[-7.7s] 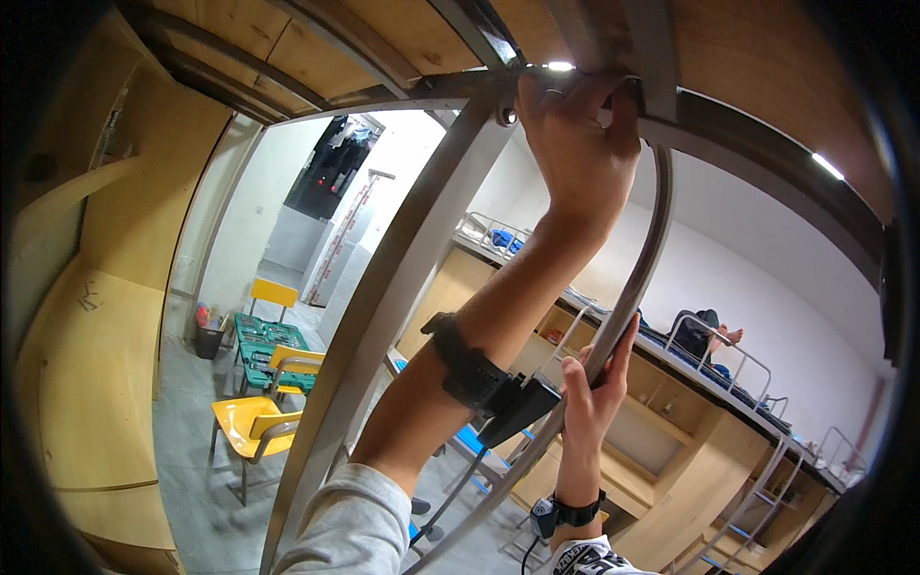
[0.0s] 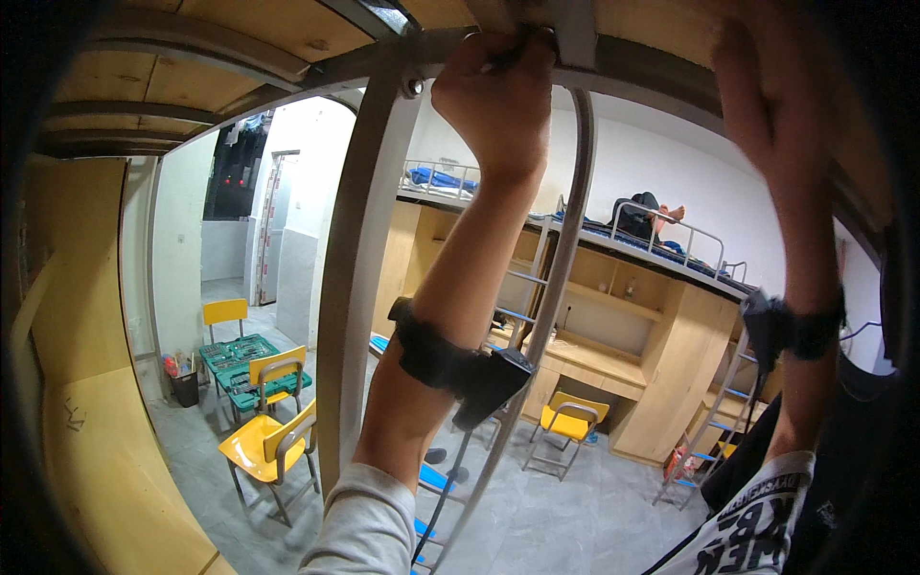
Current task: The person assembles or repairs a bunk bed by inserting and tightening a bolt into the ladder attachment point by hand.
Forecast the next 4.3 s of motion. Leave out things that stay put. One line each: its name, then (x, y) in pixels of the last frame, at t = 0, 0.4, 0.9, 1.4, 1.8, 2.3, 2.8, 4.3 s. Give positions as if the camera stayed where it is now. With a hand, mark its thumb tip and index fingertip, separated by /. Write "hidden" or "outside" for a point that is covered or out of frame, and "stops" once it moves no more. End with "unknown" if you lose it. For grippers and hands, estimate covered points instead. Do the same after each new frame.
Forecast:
left hand: (537, 42)/(527, 43) (532, 40)/(525, 43) (535, 46)/(527, 41) (525, 47)/(520, 44) (513, 52)/(524, 47) (513, 50)/(521, 50) (516, 49)/(518, 50) (509, 52)/(515, 45)

